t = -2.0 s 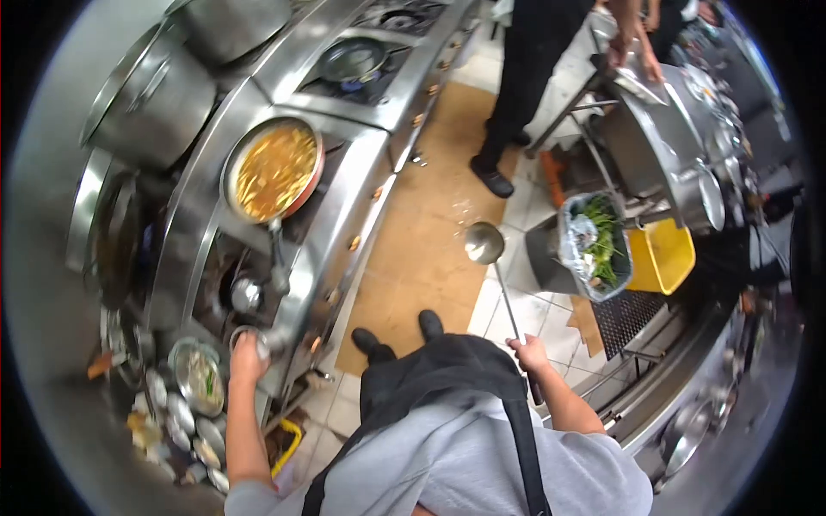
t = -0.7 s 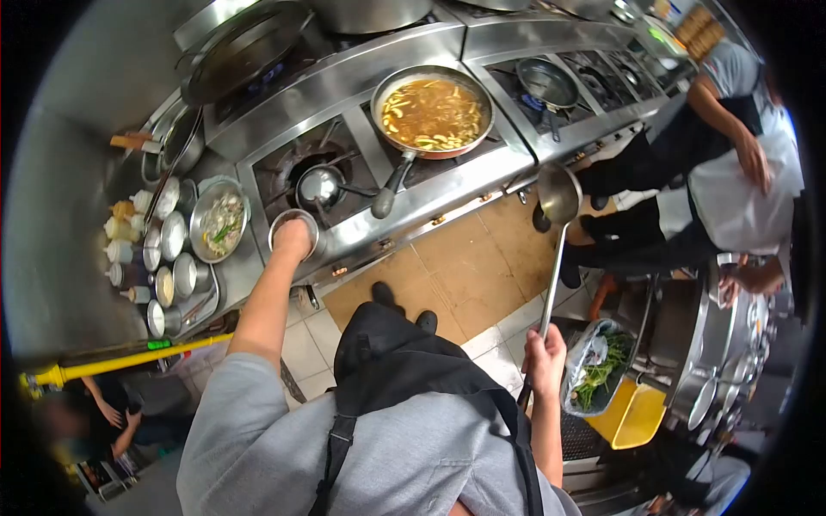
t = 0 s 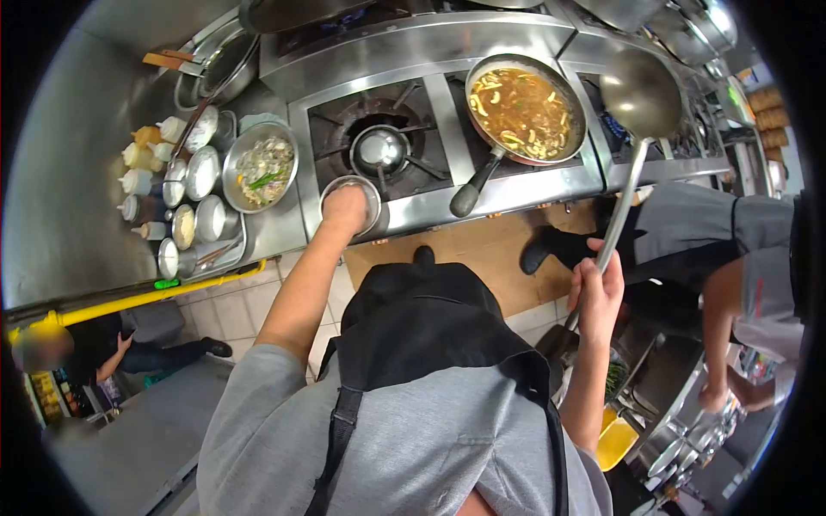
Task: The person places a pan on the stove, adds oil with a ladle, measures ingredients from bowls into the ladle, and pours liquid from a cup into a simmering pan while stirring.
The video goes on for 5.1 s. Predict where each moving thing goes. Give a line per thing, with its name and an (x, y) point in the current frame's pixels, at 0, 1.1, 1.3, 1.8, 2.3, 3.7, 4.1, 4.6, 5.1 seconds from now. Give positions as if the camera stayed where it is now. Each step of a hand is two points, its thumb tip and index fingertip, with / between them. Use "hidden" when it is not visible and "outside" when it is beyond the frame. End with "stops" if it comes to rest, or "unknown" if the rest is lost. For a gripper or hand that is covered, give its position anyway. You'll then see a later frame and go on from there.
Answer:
long-handled steel ladle: (619, 219) (576, 166) (568, 162) (571, 164) (572, 164) (574, 164) (576, 158) (575, 164) (573, 166)
small steel cup of white slurry: (351, 206) (351, 203) (349, 204) (353, 173) (486, 38) (555, 25) (558, 25) stops
left hand: (357, 205)/(355, 199) (351, 201)/(352, 189) (335, 197)/(325, 176) (330, 165)/(321, 172) (455, 25)/(448, 26) (530, 3)/(525, 6) (534, 2)/(526, 5) stops
right hand: (591, 256)/(590, 242) (572, 189)/(580, 181) (569, 188)/(568, 190) (569, 193)/(565, 193) (574, 184)/(571, 189) (575, 183)/(570, 188) (576, 181)/(572, 187) (578, 187)/(573, 190) (580, 185)/(576, 192)

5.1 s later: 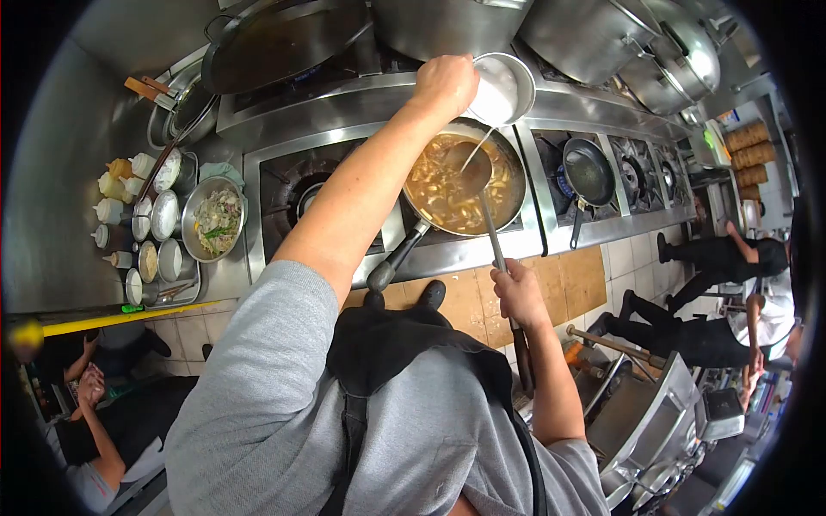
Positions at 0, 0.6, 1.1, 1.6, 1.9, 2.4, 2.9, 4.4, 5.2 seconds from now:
small steel cup of white slurry: (498, 89) (498, 88) (504, 85) (502, 82) (503, 87) (505, 78) (505, 79) (505, 89) (503, 72)

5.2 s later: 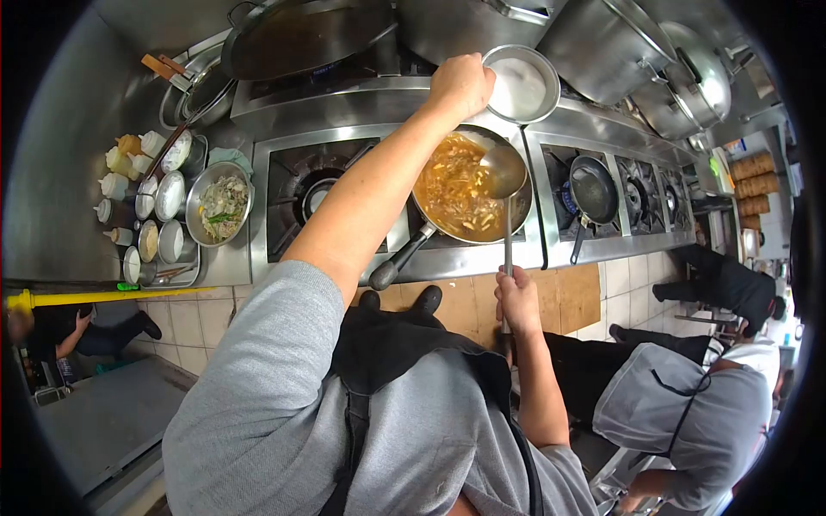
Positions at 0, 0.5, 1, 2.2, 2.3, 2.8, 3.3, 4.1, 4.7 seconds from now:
long-handled steel ladle: (508, 248) (494, 258) (522, 240) (499, 254) (508, 249) (505, 251) (491, 234) (516, 231) (502, 240)
small steel cup of white slurry: (521, 85) (518, 90) (521, 97) (528, 83) (526, 80) (523, 84) (513, 88) (504, 93) (458, 103)
left hand: (487, 65)/(478, 68) (483, 70)/(476, 73) (490, 75)/(481, 77) (495, 65)/(484, 65) (492, 65)/(481, 65) (488, 66)/(480, 67) (479, 69)/(468, 71) (470, 75)/(462, 78) (420, 92)/(417, 93)
right hand: (502, 273)/(496, 272) (500, 271)/(491, 272) (513, 270)/(510, 267) (499, 279)/(495, 277) (501, 276)/(497, 274) (499, 276)/(494, 276) (492, 254)/(491, 252) (509, 263)/(511, 262) (503, 284)/(511, 267)

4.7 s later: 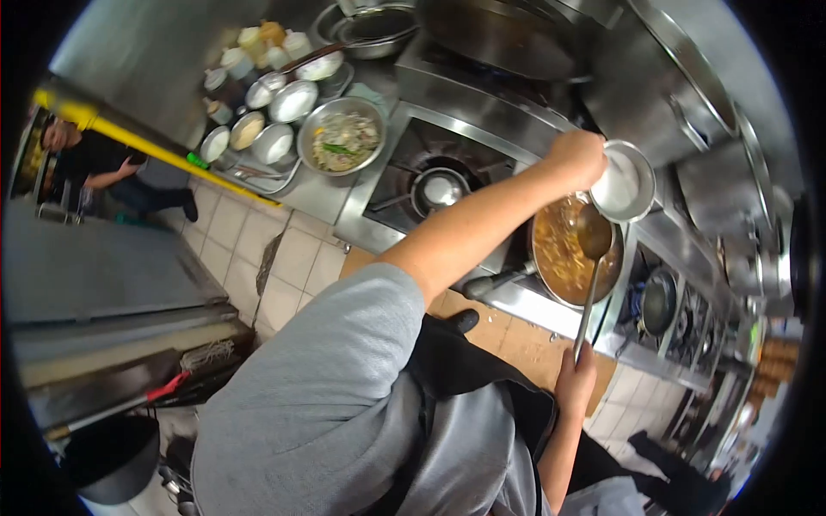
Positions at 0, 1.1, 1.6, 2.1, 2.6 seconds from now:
long-handled steel ladle: (587, 310) (556, 314) (594, 317) (562, 308) (569, 303)
small steel cup of white slurry: (621, 182) (364, 61) (374, 72) (378, 72) (389, 65)
left hand: (599, 154)/(592, 152) (342, 61)/(340, 65) (357, 72)/(358, 81) (363, 71)/(361, 83) (379, 95)/(380, 96)
right hand: (570, 347)/(581, 336) (557, 334)/(546, 327) (571, 347)/(574, 347) (553, 330)/(545, 327) (558, 315)/(551, 315)

